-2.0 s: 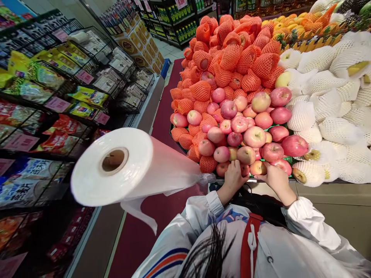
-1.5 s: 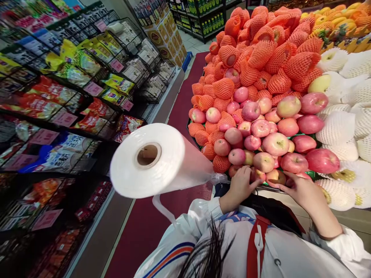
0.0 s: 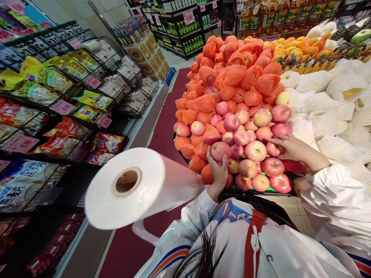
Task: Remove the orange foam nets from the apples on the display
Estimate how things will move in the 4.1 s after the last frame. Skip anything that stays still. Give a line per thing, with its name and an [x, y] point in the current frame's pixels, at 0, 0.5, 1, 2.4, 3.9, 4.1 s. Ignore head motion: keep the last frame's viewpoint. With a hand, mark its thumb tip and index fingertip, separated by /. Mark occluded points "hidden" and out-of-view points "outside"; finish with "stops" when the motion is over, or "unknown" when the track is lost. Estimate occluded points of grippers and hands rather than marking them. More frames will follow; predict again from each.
pink apple: [220, 151] [242, 137] [239, 144] [239, 144] [239, 144] hidden
orange foam net: [212, 134] [212, 134] [212, 134] [211, 132] [220, 138] [233, 158]
pink-red apple: [211, 139] [211, 139] [211, 139] hidden [221, 152] [225, 165]
left hand: [222, 155]/[210, 147] [267, 135]/[263, 122] [237, 130]/[232, 121] [218, 137]/[207, 134] [209, 146]/[221, 143] [223, 162]/[230, 159]
right hand: [278, 153]/[268, 141] [279, 156]/[273, 142] [275, 159]/[273, 138] [224, 170]/[221, 160] [241, 176]/[247, 159] [245, 177]/[252, 153]

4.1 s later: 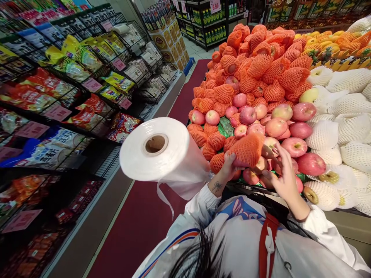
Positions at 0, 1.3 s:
orange foam net: [246, 150] [343, 186]
pink-red apple: [238, 155] [226, 124]
left hand: [237, 151]/[243, 151] [232, 131]/[229, 121]
right hand: [258, 169]/[268, 146] [339, 190]/[354, 202]

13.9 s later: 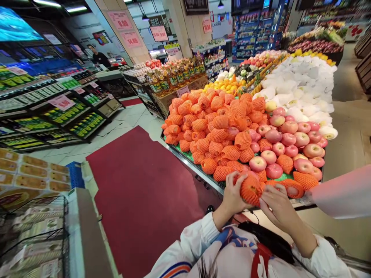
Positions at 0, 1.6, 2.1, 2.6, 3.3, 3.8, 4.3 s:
orange foam net: [250, 189] [270, 197] [245, 174] [276, 182] [231, 158] [195, 166] [199, 166]
dark red apple: [251, 189] [265, 198] [268, 201] [277, 208] [292, 186] [268, 151] hidden
left hand: [255, 203]/[247, 177] [266, 192]/[265, 190] [235, 158]/[233, 161] [275, 189]/[273, 188] [233, 160]/[227, 154] [192, 173]/[187, 169] [194, 173]/[192, 170]

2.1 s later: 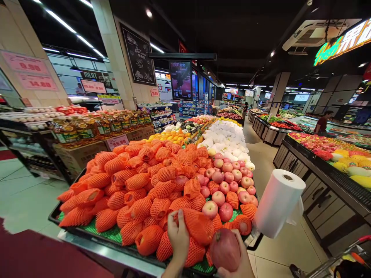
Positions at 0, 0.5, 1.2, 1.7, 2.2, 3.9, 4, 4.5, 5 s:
orange foam net: [196, 225] [223, 221] [179, 211] [124, 245] [132, 243] hidden hidden hidden hidden
dark red apple: [225, 249] [231, 253] [236, 219] [215, 190] hidden [207, 189] stops
left hand: [182, 210]/[182, 215] [223, 230]/[223, 229] [181, 214]/[175, 208] [117, 262]/[107, 260] [121, 261]/[117, 257] [176, 240]/[173, 227] [173, 238]/[169, 224] [188, 224]/[184, 215] [195, 203]/[184, 195]
right hand: outside/[224, 235] outside/[218, 227] [238, 228]/[232, 212] [207, 197]/[218, 185] unknown

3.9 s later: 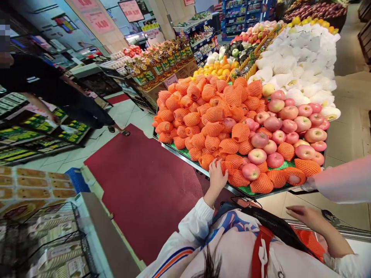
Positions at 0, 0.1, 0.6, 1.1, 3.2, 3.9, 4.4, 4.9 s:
orange foam net: [241, 132] [241, 132] [239, 132] [243, 136] [243, 167] [302, 205] hidden hidden
left hand: [226, 170]/[223, 161] [223, 168]/[220, 158] [236, 164]/[233, 156] [243, 148]/[232, 139] [238, 169]/[240, 160] [283, 206]/[281, 190] [282, 200]/[282, 196] [272, 189]/[271, 187]

